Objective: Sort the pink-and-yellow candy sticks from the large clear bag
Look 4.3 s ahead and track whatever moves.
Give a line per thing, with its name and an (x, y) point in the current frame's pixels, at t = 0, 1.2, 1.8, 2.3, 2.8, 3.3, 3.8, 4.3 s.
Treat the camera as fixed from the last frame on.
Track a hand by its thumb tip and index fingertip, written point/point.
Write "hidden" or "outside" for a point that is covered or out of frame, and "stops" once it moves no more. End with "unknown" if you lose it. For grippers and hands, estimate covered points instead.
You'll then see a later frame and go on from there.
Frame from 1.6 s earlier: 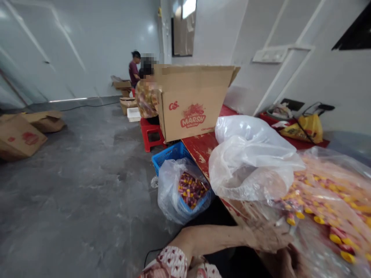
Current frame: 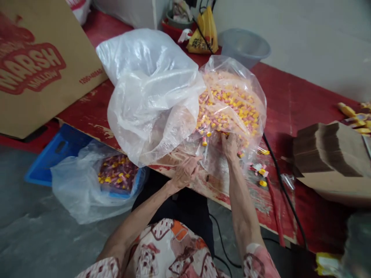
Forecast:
pink candy stick with yellow cap: hidden (208, 150) (204, 150) (208, 148) (208, 150) (208, 150) (207, 161) (214, 169)
pink candy stick with yellow cap: hidden hidden hidden hidden (156, 132) (179, 146) (190, 170) (201, 182)
left hand: (196, 164)/(203, 157) (190, 164)/(192, 160) (160, 115)/(162, 116) unknown
right hand: (224, 135)/(224, 134) (208, 149)/(205, 149) (206, 149)/(201, 149) (209, 150)/(205, 146) (209, 151)/(204, 150) (211, 149)/(204, 151) (216, 150)/(207, 149) (226, 149)/(209, 149)

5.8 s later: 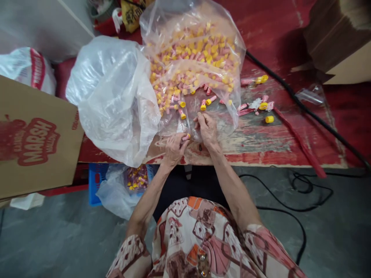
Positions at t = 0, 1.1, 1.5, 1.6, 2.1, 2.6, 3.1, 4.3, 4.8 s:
pink candy stick with yellow cap: (185, 137) (194, 127) (191, 120) (193, 121) (180, 138) (182, 139) (184, 140) stops
left hand: (188, 139)/(185, 136) (197, 127)/(193, 125) (197, 119)/(192, 117) (198, 118)/(192, 117) (180, 120)/(179, 120) (189, 134)/(185, 129) (187, 138)/(182, 135) (184, 138)/(182, 133) (188, 140)/(185, 133)
right hand: (197, 109)/(194, 121) (206, 107)/(204, 110) (207, 106)/(205, 108) (207, 107)/(205, 108) (204, 107)/(204, 109) (202, 111)/(202, 111) (201, 111)/(201, 112) (205, 107)/(200, 117) (201, 109)/(199, 116)

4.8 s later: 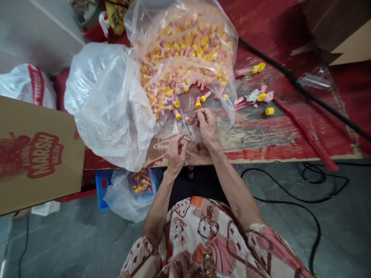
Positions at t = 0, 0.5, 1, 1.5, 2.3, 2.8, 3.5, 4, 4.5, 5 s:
pink candy stick with yellow cap: (182, 142) (181, 140) (184, 145) hidden hidden hidden hidden hidden (175, 147) hidden
left hand: (185, 142)/(182, 135) (186, 139)/(183, 134) (184, 143)/(182, 135) (190, 145)/(191, 137) (180, 152)/(179, 143) (179, 151)/(180, 144) (178, 151)/(180, 145) (170, 150)/(172, 144) (172, 144)/(171, 144) (173, 145)/(175, 141)
right hand: (196, 108)/(195, 116) (203, 104)/(196, 116) (198, 110)/(197, 116) (201, 113)/(198, 118) (198, 114)/(196, 121) (199, 121)/(198, 113) unknown

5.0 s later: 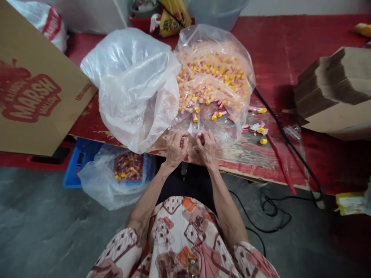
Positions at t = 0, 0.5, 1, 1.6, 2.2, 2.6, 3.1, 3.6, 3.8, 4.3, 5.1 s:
left hand: (185, 139)/(188, 137) (187, 143)/(190, 136) (137, 161)/(136, 157) (199, 132)/(201, 132) (195, 134)/(199, 131) (197, 135)/(200, 132) (198, 136)/(200, 135) (198, 135)/(200, 135) (197, 135)/(200, 134) (196, 137)/(199, 136) (200, 132)/(202, 131)
right hand: (199, 136)/(196, 134) (200, 136)/(197, 134) (199, 135)/(196, 134) (204, 136)/(203, 131) (205, 136)/(201, 134) (202, 136)/(198, 135) (202, 136)/(196, 135) (202, 137)/(197, 136) (202, 137)/(197, 137) (201, 137)/(196, 136) (203, 136)/(203, 128)

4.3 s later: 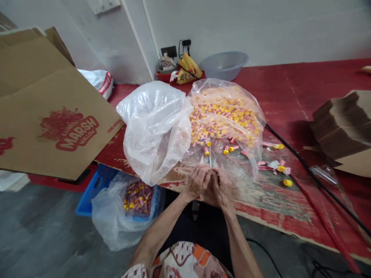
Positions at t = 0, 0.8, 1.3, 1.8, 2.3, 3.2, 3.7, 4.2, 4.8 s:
left hand: (209, 172)/(212, 170) (213, 166)/(214, 165) (214, 165)/(215, 164) (213, 165)/(214, 164) (211, 165)/(214, 166) (213, 165)/(217, 165) stops
right hand: (214, 172)/(209, 170) (216, 170)/(215, 161) (215, 170)/(213, 161) (217, 170)/(216, 160) (214, 170)/(211, 163) (218, 170)/(215, 160) (218, 171)/(216, 164) (219, 172)/(220, 164) (220, 172)/(221, 164)

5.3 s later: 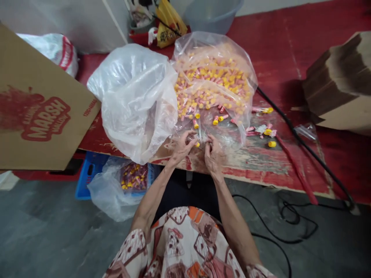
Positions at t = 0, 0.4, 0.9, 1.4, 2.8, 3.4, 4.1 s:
left hand: (197, 138)/(196, 133) (197, 145)/(200, 145) (194, 145)/(199, 133) (197, 146)/(199, 140) (181, 153)/(183, 154) (124, 173)/(125, 170) (133, 110)/(133, 109)

